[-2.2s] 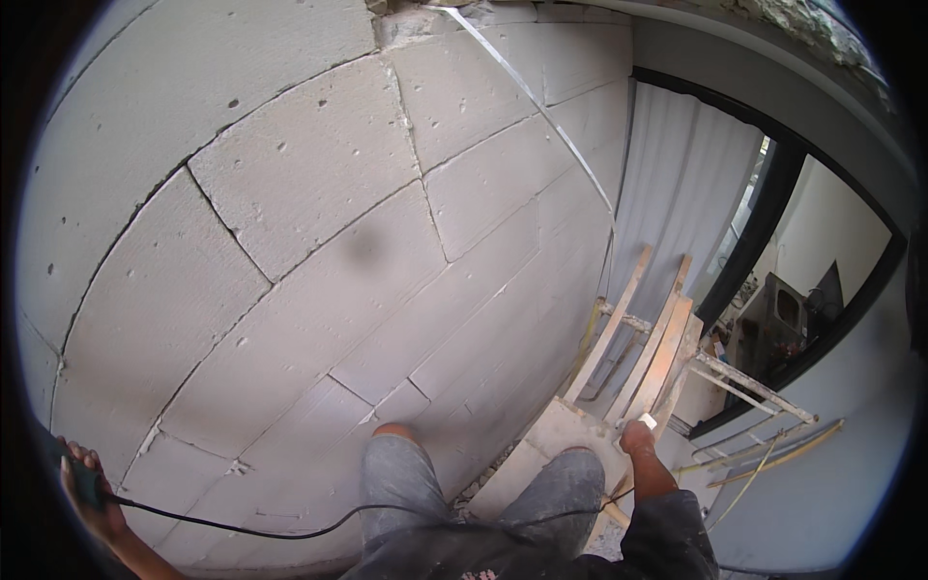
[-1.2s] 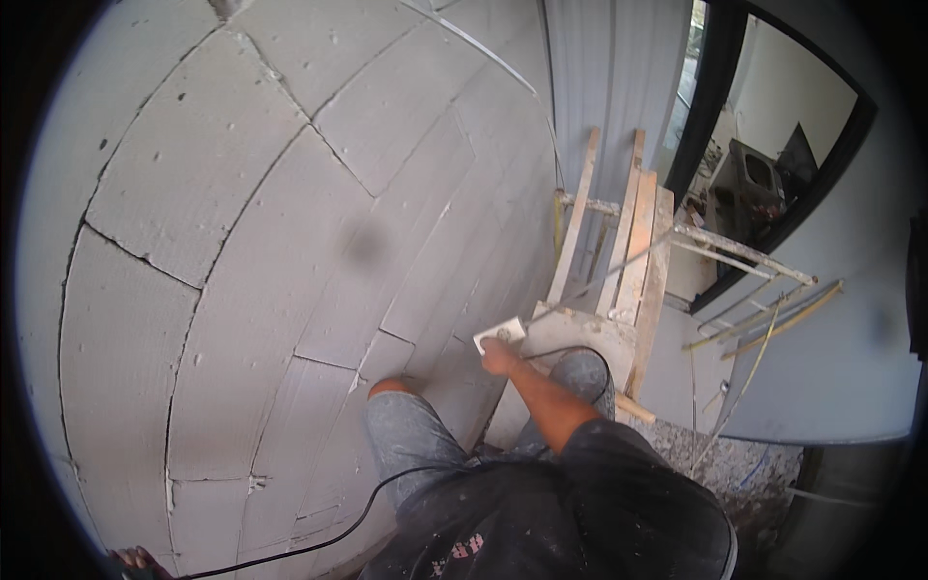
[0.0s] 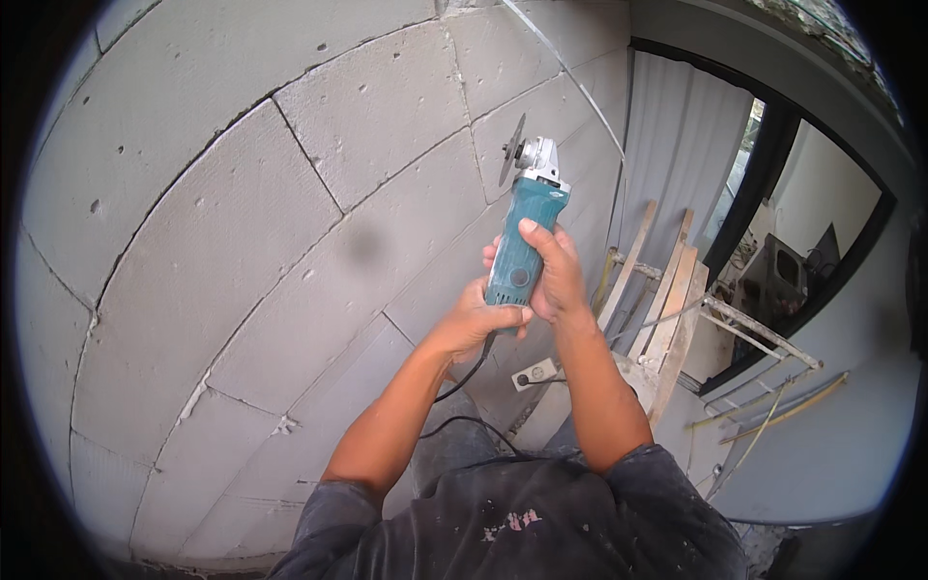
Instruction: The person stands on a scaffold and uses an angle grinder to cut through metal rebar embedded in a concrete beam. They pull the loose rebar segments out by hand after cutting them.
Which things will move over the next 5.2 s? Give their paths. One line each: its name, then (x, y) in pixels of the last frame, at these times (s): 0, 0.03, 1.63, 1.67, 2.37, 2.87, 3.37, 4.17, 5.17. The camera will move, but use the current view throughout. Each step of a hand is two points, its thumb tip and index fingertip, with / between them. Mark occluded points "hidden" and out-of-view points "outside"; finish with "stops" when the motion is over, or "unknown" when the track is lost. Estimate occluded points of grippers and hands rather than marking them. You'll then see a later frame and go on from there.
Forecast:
teal angle grinder: (525, 232) (525, 231) (465, 52) (470, 45) (471, 31) (482, 24) (531, 95) (460, 24) (458, 22)
left hand: (528, 313)/(527, 295) (531, 313)/(528, 294) (489, 135)/(467, 125) (491, 131)/(469, 120) (498, 107)/(486, 108) (499, 99)/(487, 99) (544, 174)/(529, 166) (485, 103)/(458, 88) (481, 99)/(460, 89)
right hand: (525, 224)/(513, 221) (527, 223)/(513, 221) (442, 66)/(458, 69) (444, 61)/(460, 65) (445, 41)/(461, 49) (453, 31)/(465, 39) (505, 105)/(516, 108) (436, 36)/(447, 37) (437, 34)/(443, 26)

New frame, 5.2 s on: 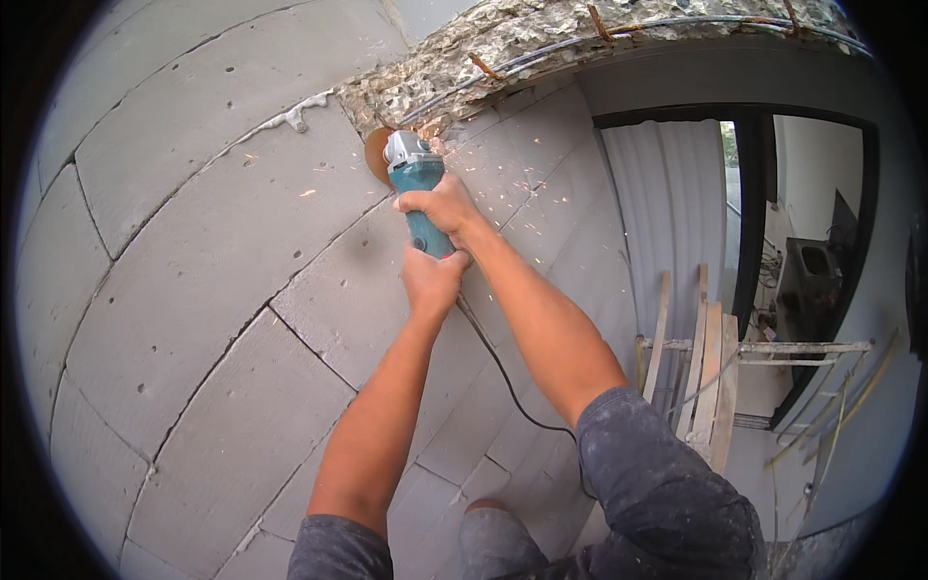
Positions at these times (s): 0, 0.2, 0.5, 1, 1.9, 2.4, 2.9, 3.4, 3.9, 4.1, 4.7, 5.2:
teal angle grinder: (416, 184) (416, 183) (417, 183) (415, 183) (424, 179) (429, 182) (411, 166) (417, 172) (415, 173) (415, 171) (415, 176) (422, 192)
left hand: (458, 254)/(438, 247) (462, 253)/(442, 246) (452, 253)/(439, 250) (453, 254)/(434, 250) (470, 245)/(430, 240) (467, 251)/(432, 244) (450, 240)/(415, 233) (457, 244)/(416, 234) (455, 246)/(416, 238) (455, 245)/(415, 237) (453, 244)/(416, 239) (459, 269)/(427, 259)
right hand: (399, 204)/(405, 192) (399, 202)/(405, 188) (397, 201)/(404, 189) (397, 202)/(406, 196) (408, 196)/(415, 194) (415, 194)/(421, 193) (396, 180)/(400, 180) (401, 187)/(404, 185) (401, 187)/(405, 185) (398, 188)/(404, 185) (396, 189)/(402, 185) (404, 215)/(413, 211)

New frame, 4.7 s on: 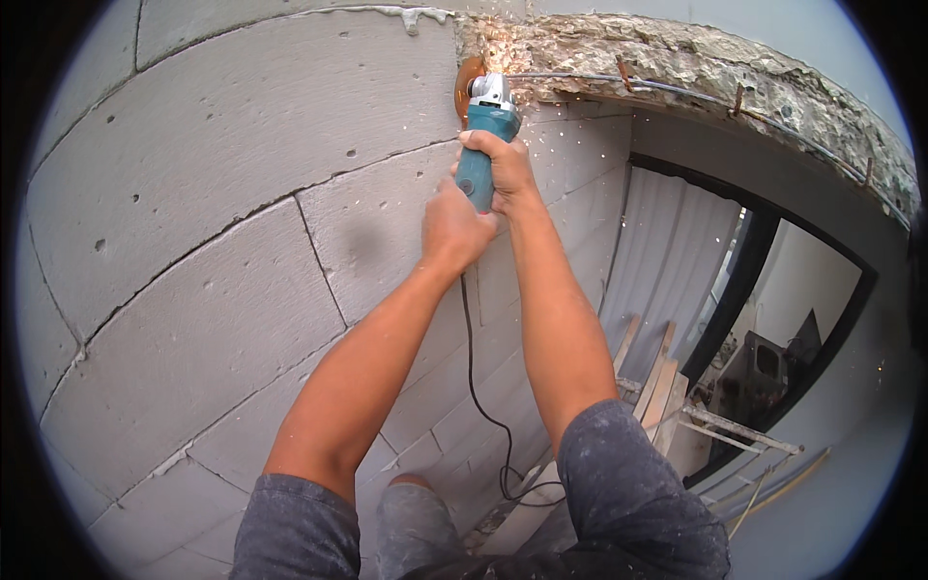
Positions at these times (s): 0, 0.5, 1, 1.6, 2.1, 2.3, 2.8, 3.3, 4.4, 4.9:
teal angle grinder: (486, 133) (485, 151) (481, 133) (478, 129) (476, 128) (481, 127) (483, 172) (493, 176) (499, 283) (512, 397)
left hand: (493, 212)/(454, 194) (488, 239)/(456, 217) (487, 219)/(451, 192) (481, 212)/(453, 195) (480, 211)/(457, 195) (482, 210)/(459, 189) (481, 262)/(459, 250) (489, 266)/(458, 240) (513, 368)/(498, 349) (528, 459)/(531, 443)
right hand: (466, 137)/(469, 137) (462, 165)/(469, 166) (458, 141)/(462, 142) (456, 133)/(462, 130) (454, 130)/(461, 131) (456, 129)/(465, 130) (456, 174)/(465, 179) (468, 182)/(472, 184) (482, 291)/(487, 289) (498, 399)/(503, 398)

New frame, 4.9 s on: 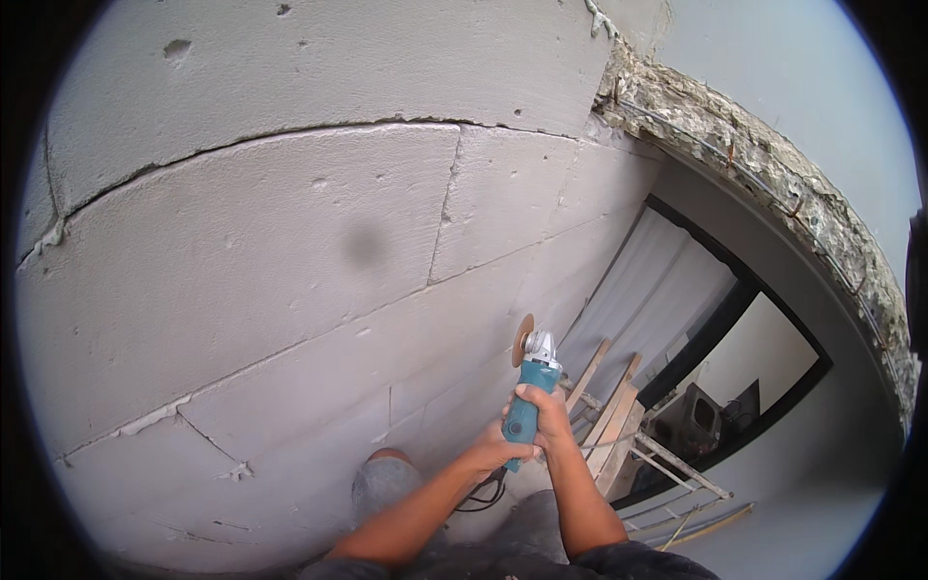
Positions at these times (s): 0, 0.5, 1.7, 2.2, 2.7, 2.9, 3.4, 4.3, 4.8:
teal angle grinder: (532, 389) (555, 351) (663, 161) (662, 146) (657, 152) (654, 145) (653, 145) (652, 144) (667, 175)
left hand: (537, 450)/(537, 435) (545, 416)/(528, 394) (664, 239)/(653, 217) (676, 218)/(665, 193) (669, 221)/(666, 203) (664, 219)/(664, 205) (665, 217)/(666, 204) (666, 217)/(662, 202) (673, 247)/(672, 228)
right hand: (523, 388)/(522, 388) (537, 354)/(543, 355) (641, 172)/(653, 177) (644, 157)/(659, 164) (641, 161)/(656, 169) (635, 159)/(654, 170) (632, 156)/(654, 167) (631, 156)/(653, 167) (646, 184)/(663, 193)

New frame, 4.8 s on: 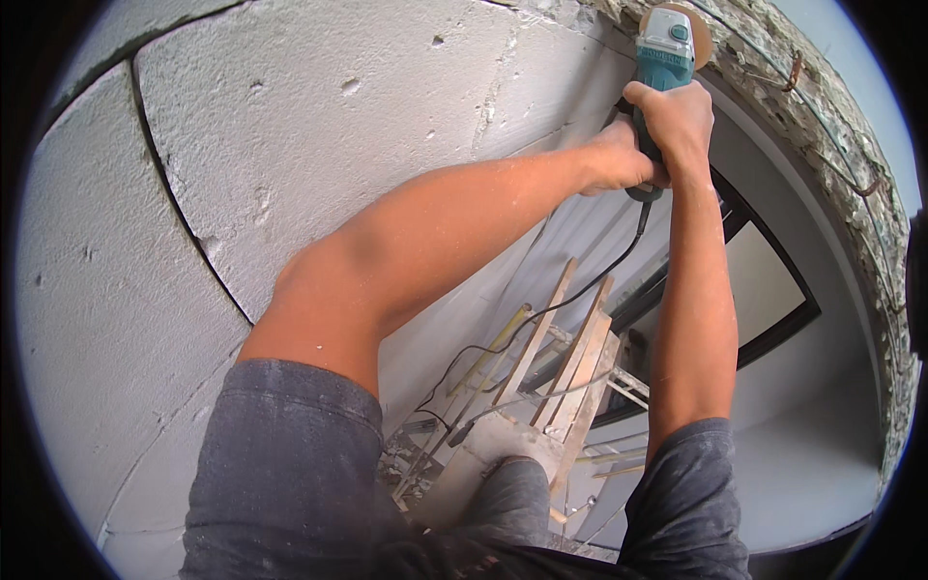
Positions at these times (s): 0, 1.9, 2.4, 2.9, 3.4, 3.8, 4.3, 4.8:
teal angle grinder: (663, 80) (718, 121) (724, 122) (723, 115) (733, 124) (740, 131) (637, 259) (634, 375)
left hand: (671, 186)/(668, 156) (747, 207)/(729, 189) (754, 215)/(744, 203) (754, 208)/(744, 194) (761, 218)/(753, 208) (768, 224)/(760, 216) (662, 329)/(645, 308) (606, 303)/(570, 273)
right hand: (630, 89)/(655, 105) (708, 153)/(713, 143) (713, 157)/(719, 149) (713, 153)/(721, 143) (720, 159)/(728, 155) (726, 165)/(735, 158) (620, 287)/(631, 269) (624, 367)/(628, 360)

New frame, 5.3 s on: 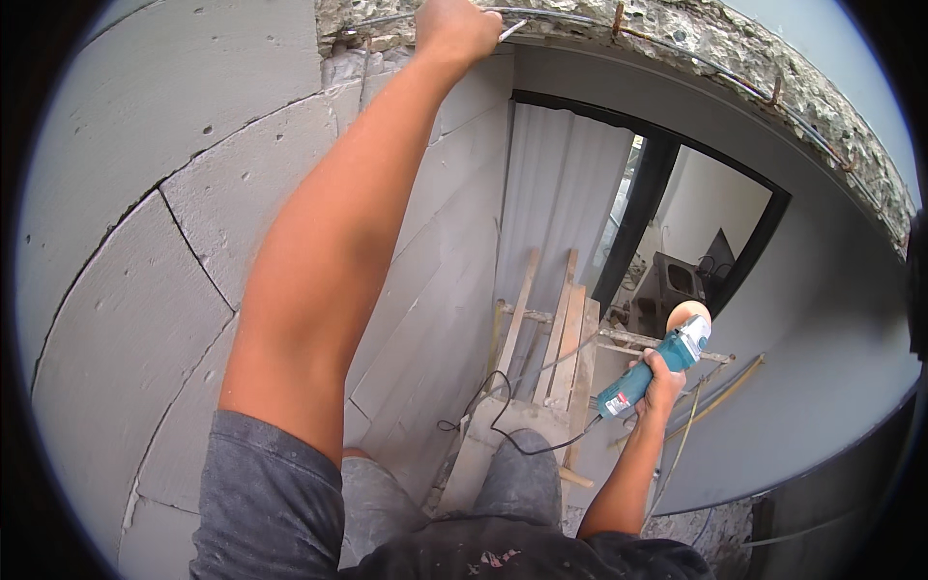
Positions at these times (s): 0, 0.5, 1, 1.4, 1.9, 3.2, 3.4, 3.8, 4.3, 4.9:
teal angle grinder: (655, 365) (666, 404) (659, 498) (657, 509) (658, 472) (652, 488) (662, 436) (650, 299) (635, 328) (640, 305)
long bent rebar piece: (500, 35) (390, 79) hidden hidden hidden hidden hidden hidden hidden hidden
short rebar piece: (362, 80) (362, 80) (362, 80) (362, 80) (370, 60) hidden hidden hidden hidden hidden
rusty rebar stirrup: (618, 19) (618, 19) (618, 19) (618, 19) (618, 19) (618, 19) (618, 19) (614, 29) (609, 41) (604, 55)
left hand: (482, 11)/(465, 20) (370, 72)/(374, 82) (542, 321)/(532, 321) (554, 303)/(543, 293) (375, 64)/(353, 71) (636, 275)/(634, 252) (592, 102)/(580, 80) outside (638, 42)/(640, 49) (611, 75)/(609, 45)
right hand: (649, 351)/(656, 349) (660, 392)/(664, 393) (656, 485)/(660, 487) (655, 499)/(657, 499) (652, 465)/(659, 462) (648, 481)/(658, 477) (647, 440)/(658, 433) (634, 314)/(643, 302) (621, 345)/(632, 334) (624, 319)/(634, 308)

